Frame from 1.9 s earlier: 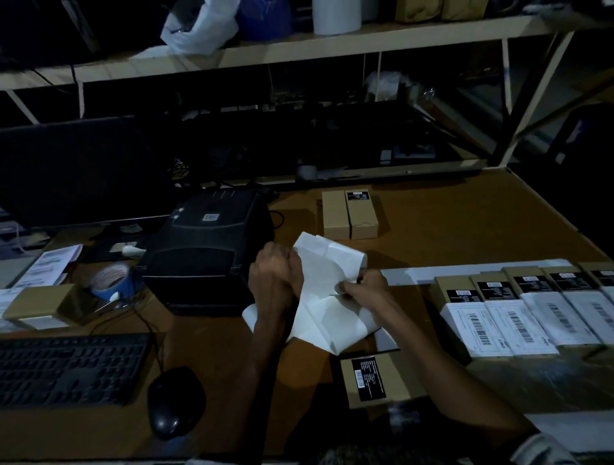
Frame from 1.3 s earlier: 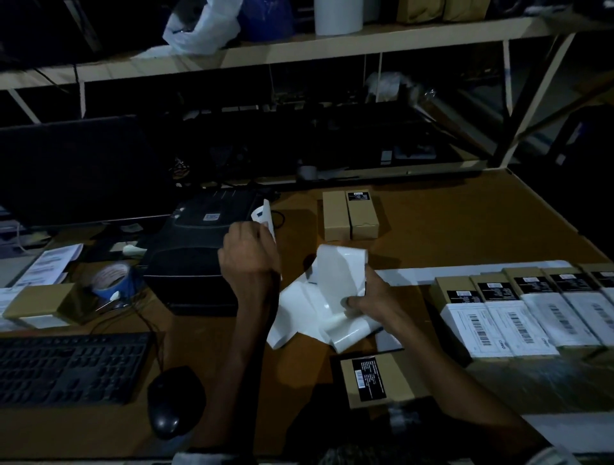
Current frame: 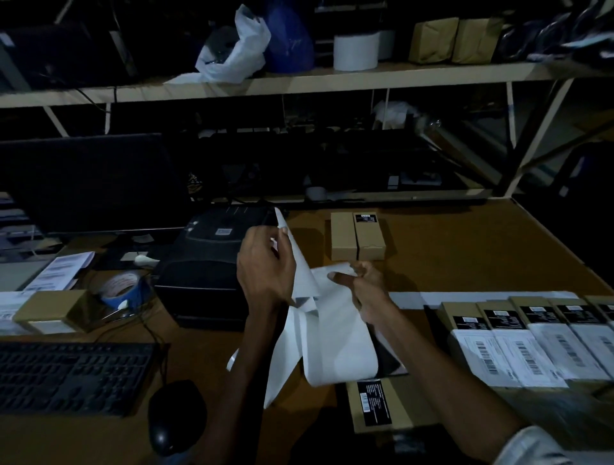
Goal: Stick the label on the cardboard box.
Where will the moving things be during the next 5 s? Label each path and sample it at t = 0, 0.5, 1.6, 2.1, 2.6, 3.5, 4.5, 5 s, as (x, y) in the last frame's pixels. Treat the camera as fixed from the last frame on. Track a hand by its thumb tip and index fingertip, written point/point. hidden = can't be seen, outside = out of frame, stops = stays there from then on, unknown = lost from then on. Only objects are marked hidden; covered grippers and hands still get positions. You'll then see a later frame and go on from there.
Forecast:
white shipping label: (298, 261) (286, 237) (316, 251) (344, 258) (406, 260) (472, 338) (440, 350) (414, 363)
strip of labels on backing paper: (331, 331) (320, 261) (295, 325) stops
left hand: (280, 229)/(283, 237) (261, 206)/(264, 217) (308, 236)/(306, 245) (331, 240)/(327, 276) (329, 249)/(379, 266) (447, 291)/(429, 314) (423, 306)/(420, 309) (416, 329)/(414, 338)
right hand: (329, 274)/(345, 267) (328, 208)/(335, 169) (345, 267)/(340, 260) (360, 303)/(357, 279) (410, 308)/(404, 301) (490, 383)/(470, 388) (447, 402)/(443, 400) (428, 442)/outside

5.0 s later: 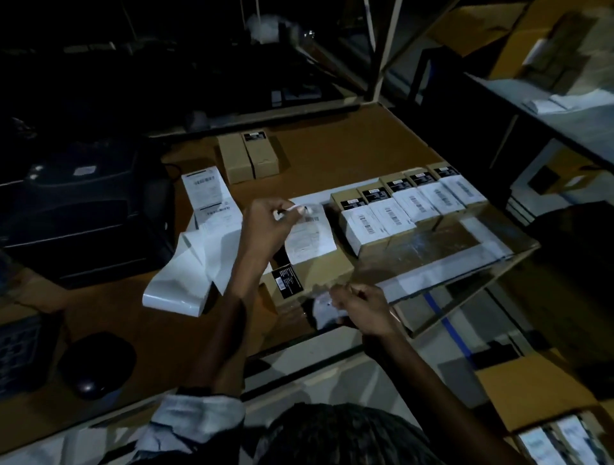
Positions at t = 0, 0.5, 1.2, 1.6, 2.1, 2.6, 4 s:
white shipping label: (309, 234) (313, 204) (334, 252) (331, 264) (326, 265) stops
left hand: (306, 207)/(305, 214) (295, 170)/(293, 182) (320, 217)/(317, 215) (314, 234)/(312, 240) (312, 235)/(309, 240) (311, 240)/(305, 242) (315, 247)/(307, 248)
right hand: (330, 288)/(332, 303) (317, 244)/(323, 239) (332, 276)/(333, 281) (328, 282)/(332, 284) stops

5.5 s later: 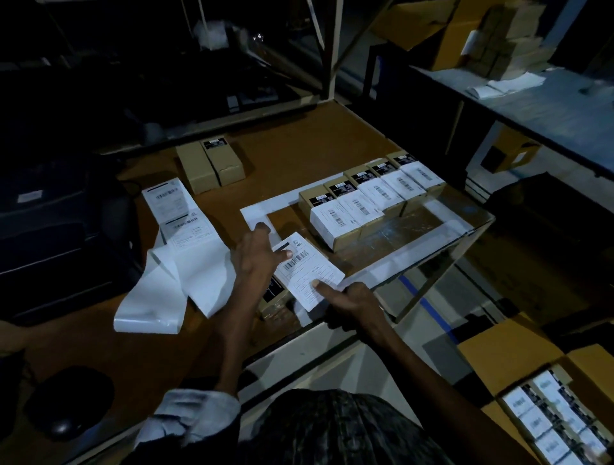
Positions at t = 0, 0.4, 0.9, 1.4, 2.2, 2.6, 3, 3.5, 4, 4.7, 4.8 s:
white shipping label: (305, 269) (289, 259) (289, 265) (285, 260) (291, 270) (291, 267) (294, 267) (288, 260) (293, 270) (306, 277) (306, 277)
small cardboard box with black sticker: (280, 290) (280, 290) (280, 290) (280, 290) (280, 290) (280, 290) (280, 290) (280, 290) (280, 290) (290, 262) (290, 263)
left hand: (294, 251)/(269, 230) (270, 263)/(239, 246) (247, 268)/(228, 253) (244, 274)/(228, 252) (245, 274)/(225, 250) (246, 274)/(226, 253) (247, 275)/(227, 256) (245, 272)/(230, 252) (257, 265)/(241, 248) (292, 257)/(287, 252) (293, 257)/(285, 252)
right hand: (316, 279)/(324, 306) (290, 278)/(297, 249) (293, 270)/(296, 242) (281, 277)/(289, 247) (300, 265)/(304, 239) (302, 277)/(308, 248) (302, 289)/(311, 263) (286, 269)/(300, 244) (297, 247)/(302, 228) (297, 252)/(287, 241) (296, 251)/(286, 240)

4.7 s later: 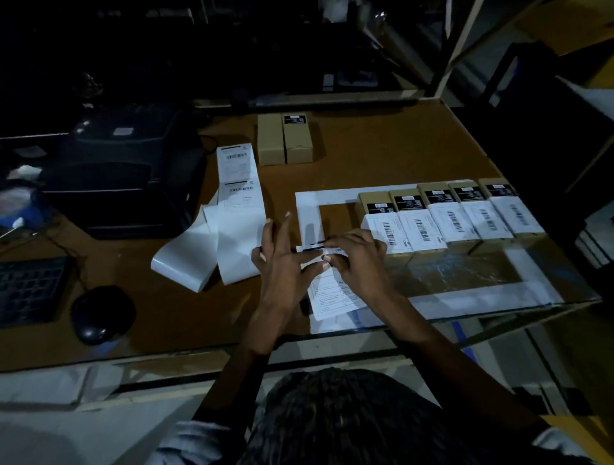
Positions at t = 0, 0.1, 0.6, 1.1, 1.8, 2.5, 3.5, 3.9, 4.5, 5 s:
white shipping label: (332, 285) (332, 285) (333, 284) (331, 287) (335, 288) (335, 286) (336, 287) (332, 284) (333, 269) (328, 222)
small cardboard box with black sticker: (317, 267) (316, 267) (314, 272) (310, 273) (314, 276) (315, 277) (313, 277) (312, 277) (315, 271) (312, 249)
left hand: (324, 260)/(322, 253) (325, 260)/(319, 252) (317, 263)/(304, 259) (301, 252)/(299, 263) (301, 254)/(300, 265) (299, 252)/(296, 263) (298, 252)/(298, 261) (302, 270)/(293, 251) (297, 282)/(286, 240) (297, 244)/(285, 204)
right hand: (332, 256)/(325, 241) (332, 255)/(325, 240) (335, 253)/(334, 246) (332, 258)/(317, 253) (340, 257)/(326, 252) (354, 256)/(338, 248) (357, 250)/(345, 246) (376, 296)/(356, 256) (366, 281)/(363, 248) (352, 241)/(355, 225)

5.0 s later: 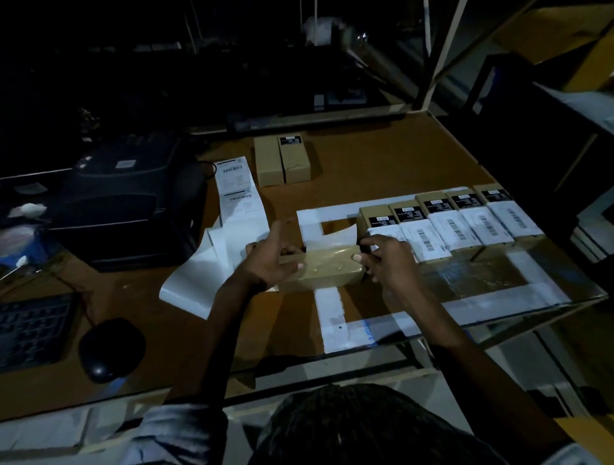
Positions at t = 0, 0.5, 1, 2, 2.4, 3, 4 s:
white shipping label: (333, 239) (331, 236) (330, 246) (326, 263) (336, 257) (332, 257) (330, 259)
left hand: (305, 263)/(290, 224) (325, 277)/(320, 205) (324, 275)/(326, 209) (333, 272)/(330, 255) (321, 274)/(321, 270) (324, 277)/(308, 249) (307, 281)/(300, 258)
right hand: (358, 256)/(360, 240) (345, 264)/(344, 214) (344, 270)/(333, 241) (339, 279)/(334, 252) (347, 273)/(345, 263) (343, 272)/(351, 254) (301, 288)/(316, 258)

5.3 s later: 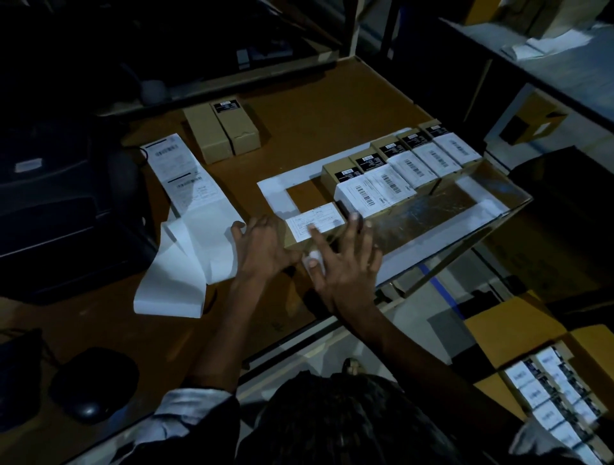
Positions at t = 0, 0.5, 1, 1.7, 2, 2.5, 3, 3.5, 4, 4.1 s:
left hand: (303, 247)/(279, 226) (304, 250)/(283, 224) (306, 251)/(281, 225) (301, 245)/(278, 226) (303, 245)/(277, 224) (293, 245)/(277, 225) (287, 242)/(276, 228) (283, 235)/(276, 229) (296, 246)/(276, 227) (294, 247)/(276, 227)
right hand: (310, 255)/(318, 225) (339, 238)/(349, 210) (321, 223)/(327, 195) (327, 245)/(332, 206) (306, 225)/(311, 196) (302, 233)/(308, 199) (289, 244)/(293, 208) (284, 250)/(288, 213) (305, 264)/(300, 225) (307, 265)/(300, 227)

